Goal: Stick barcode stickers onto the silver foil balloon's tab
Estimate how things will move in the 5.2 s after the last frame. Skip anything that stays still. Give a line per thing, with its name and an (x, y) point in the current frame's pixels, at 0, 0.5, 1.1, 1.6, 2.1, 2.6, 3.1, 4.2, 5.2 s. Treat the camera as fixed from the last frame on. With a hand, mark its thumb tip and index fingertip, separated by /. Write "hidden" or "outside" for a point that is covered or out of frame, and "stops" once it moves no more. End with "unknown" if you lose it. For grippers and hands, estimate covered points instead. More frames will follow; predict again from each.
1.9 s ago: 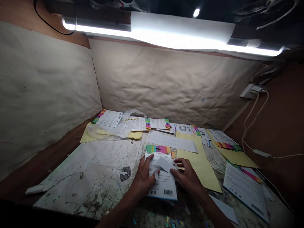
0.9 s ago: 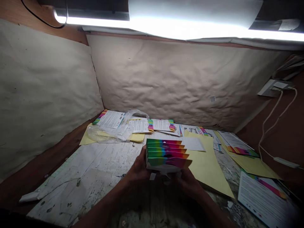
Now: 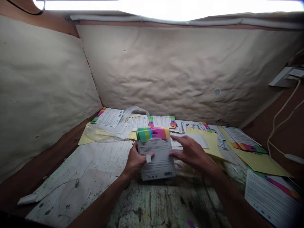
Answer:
stack of balloon packets with rainbow headers: (155, 153) (153, 147) (154, 149) (138, 143) (146, 148) (150, 153) (153, 154) (158, 152) (155, 154)
white paper band strip: (162, 153) (155, 155) (156, 154) (152, 139) (151, 153) (151, 158) (149, 158) (136, 150) (151, 157)
small white sticker: (149, 158) (145, 161) (146, 160) (136, 149) (138, 161) (140, 161) (143, 161) hidden (142, 157)
left hand: (154, 154)/(146, 144) (151, 158)/(143, 142) (153, 159)/(146, 143) (140, 145)/(134, 139) (145, 157)/(142, 145) (148, 161)/(148, 148) (149, 160)/(148, 149) (138, 143)/(147, 144) (148, 155)/(150, 148)
right hand: (171, 153)/(169, 139) (159, 155)/(159, 141) (162, 154)/(161, 140) (159, 149)/(161, 138) (157, 156)/(155, 147) (155, 162)/(152, 156) (154, 161)/(151, 154) (163, 149)/(158, 145) (159, 158)/(153, 149)

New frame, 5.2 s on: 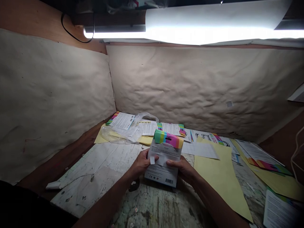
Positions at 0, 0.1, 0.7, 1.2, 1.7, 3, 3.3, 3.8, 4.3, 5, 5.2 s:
stack of balloon packets with rainbow headers: (165, 158) (164, 159) (166, 155) (162, 151) (161, 150) (160, 151) (164, 151) (165, 152) (164, 152) (158, 148) (165, 148)
white paper band strip: (161, 161) (161, 161) (162, 163) (163, 158) (162, 158) (160, 157) (161, 160) (160, 158) (159, 160) (161, 154) (159, 159)
left hand: (159, 158)/(160, 152) (159, 158)/(159, 153) (159, 164)/(159, 156) (158, 159)/(158, 152) (157, 155)/(157, 149) (158, 155)/(158, 149) (160, 158)/(160, 149) (160, 157)/(159, 145) (159, 160)/(160, 155) (155, 155)/(155, 150) (159, 159)/(157, 160)
right hand: (169, 162)/(163, 154) (167, 163)/(163, 154) (165, 165)/(164, 151) (170, 158)/(166, 152) (168, 158)/(165, 153) (166, 157)/(164, 150) (163, 159)/(163, 152) (164, 159)/(164, 153) (164, 160)/(164, 154) (169, 155)/(167, 147) (160, 165)/(156, 161)

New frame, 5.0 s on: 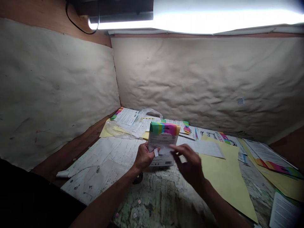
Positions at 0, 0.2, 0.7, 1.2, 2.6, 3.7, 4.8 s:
stack of balloon packets with rainbow headers: (162, 144) (170, 144) (161, 145) (165, 147) (160, 150) (166, 161) hidden
white paper band strip: (165, 150) (164, 155) (165, 149) (166, 152) (158, 157) (165, 157) hidden
small white sticker: (156, 152) (158, 152) (163, 150) (165, 154) hidden hidden hidden
left hand: (159, 151)/(159, 146) (163, 155)/(161, 156) (160, 146)/(159, 143) (164, 150)/(163, 147) (159, 151)/(168, 151) (158, 145)/(161, 145) unknown
right hand: (174, 152)/(172, 143) (164, 160)/(160, 157) (171, 148)/(171, 151) (171, 148)/(172, 147) (165, 158)/(161, 148) (174, 147)/(169, 147) unknown

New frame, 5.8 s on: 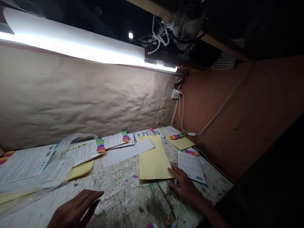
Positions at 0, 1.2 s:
left hand: (98, 203)/(105, 196) (91, 199)/(94, 191)

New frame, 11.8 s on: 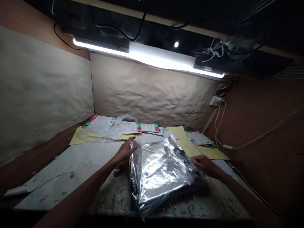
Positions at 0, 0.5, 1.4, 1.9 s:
clear bag of silver foil balloons: (161, 172) (154, 173) (155, 172) (164, 164)
left hand: (136, 146)/(135, 137) (163, 164)/(163, 156) (151, 214)/(163, 202) (147, 167)/(147, 168)
right hand: (188, 159)/(193, 164) (175, 161)/(174, 157) (196, 203)/(188, 178) (203, 168)/(202, 169)

